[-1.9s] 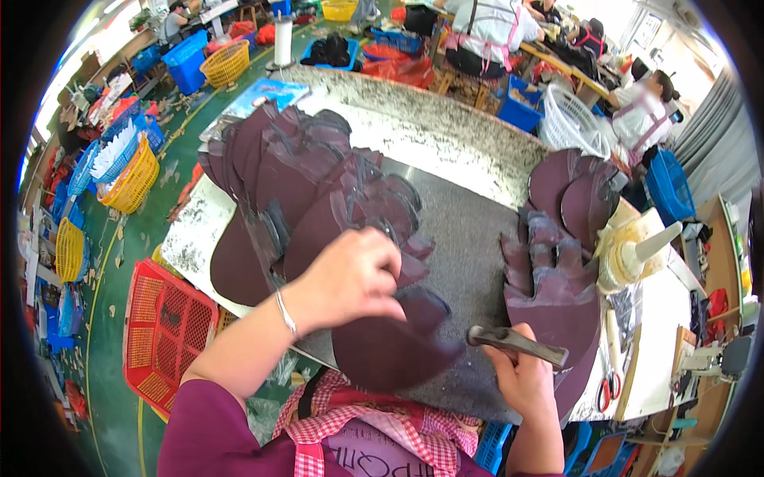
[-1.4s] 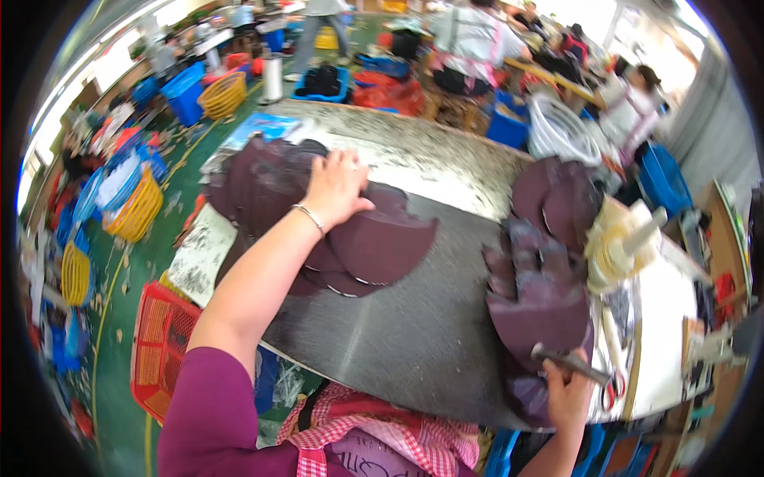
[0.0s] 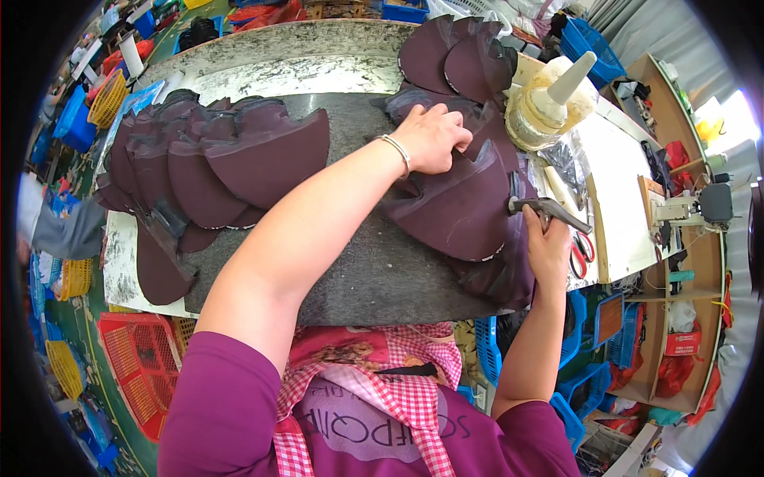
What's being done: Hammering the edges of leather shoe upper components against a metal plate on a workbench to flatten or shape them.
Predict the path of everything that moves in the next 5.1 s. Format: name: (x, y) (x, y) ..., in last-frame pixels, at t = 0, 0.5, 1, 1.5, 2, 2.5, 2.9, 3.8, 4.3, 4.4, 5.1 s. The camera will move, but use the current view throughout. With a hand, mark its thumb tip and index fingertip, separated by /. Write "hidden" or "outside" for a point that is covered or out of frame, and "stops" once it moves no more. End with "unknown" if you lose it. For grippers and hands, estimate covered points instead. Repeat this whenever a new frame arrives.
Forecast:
metal hammer: (549, 212) (559, 206) (417, 260) (414, 258) (401, 248) (387, 234) (373, 235) (411, 254) (400, 250) (398, 246) (389, 244)
maroon leather shoe upper: (454, 212) (364, 296) (337, 308) (332, 300) (332, 305) (329, 306) (327, 307) (326, 315) (322, 315) (321, 312) (328, 317)
left hand: (441, 146)/(458, 148) (382, 242)/(393, 244) (344, 248)/(345, 242) (342, 255)/(346, 248) (334, 261)/(337, 251) (327, 267)/(330, 254) (317, 273)/(317, 263) (343, 261)/(344, 254) (333, 265)/(331, 258) (330, 265)/(330, 254) (326, 276)/(328, 258)
right hand: (526, 209)/(533, 211) (533, 200)/(536, 196) (385, 269)/(399, 261) (382, 268)/(395, 258) (370, 257)/(384, 251) (355, 247)/(366, 237) (346, 254)/(359, 241) (378, 269)/(390, 262) (368, 268)/(380, 258) (366, 266)/(379, 255) (358, 261)/(367, 252)

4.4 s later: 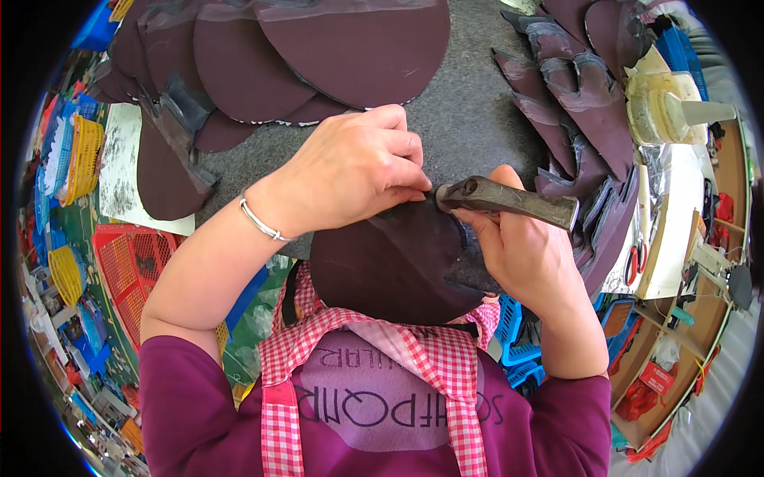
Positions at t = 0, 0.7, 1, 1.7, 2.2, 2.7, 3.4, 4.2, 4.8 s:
metal hammer: (509, 200) (499, 194) (489, 205) (541, 231) (656, 285) (642, 196) (623, 164) (512, 219) (501, 207)
maroon leather shoe upper: (392, 260) (398, 266) (401, 272) (339, 158) (315, 56) stops
maroon leather shoe upper: hidden hidden hidden hidden hidden (527, 205) (498, 275) (408, 261) (404, 261)
stack of maroon leather uppers: (605, 227) (605, 227) (605, 227) (605, 227) (604, 248) (541, 187) (551, 156) stops
left hand: (408, 194)/(414, 182) (398, 206)/(410, 186) (396, 217)/(409, 198) (344, 95)/(307, 70) (590, 240)/(621, 197) (558, 135)/(596, 144) (527, 249)/(544, 240) (420, 190)/(425, 181) (405, 189)/(412, 178)
right hand: (460, 210)/(481, 203) (452, 202)/(468, 194) (448, 207)/(467, 194) (508, 228)/(523, 217) (643, 264)/(647, 263) (619, 182)/(625, 184) (605, 155)/(616, 161) (467, 218)/(491, 212) (457, 203)/(480, 201)

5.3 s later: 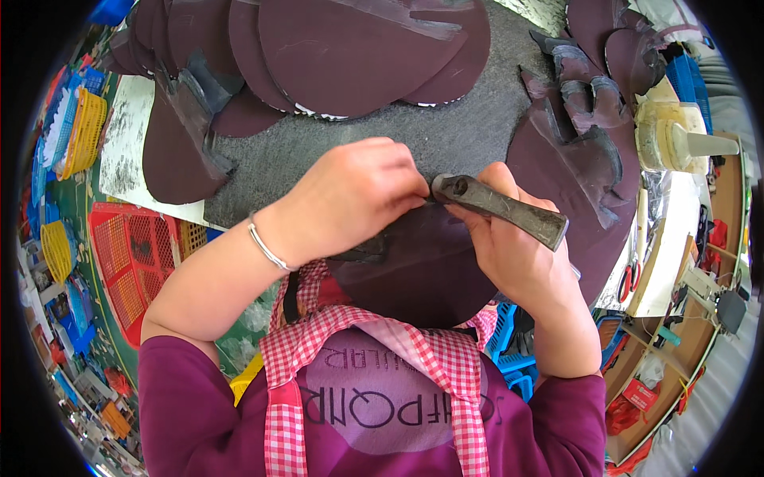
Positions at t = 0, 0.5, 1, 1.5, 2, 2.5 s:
metal hammer: (500, 206) (483, 198) (531, 196) (516, 209) (511, 199) (512, 193)
left hand: (407, 203)/(415, 191) (388, 216)/(396, 202) (413, 179)/(418, 171) (424, 200)/(433, 191) (415, 192)/(423, 179) (411, 209)/(425, 190)
right hand: (459, 207)/(481, 199) (441, 204)/(465, 191) (484, 209)/(497, 200) (474, 211)/(500, 205) (466, 207)/(491, 200) (464, 201)/(488, 192)

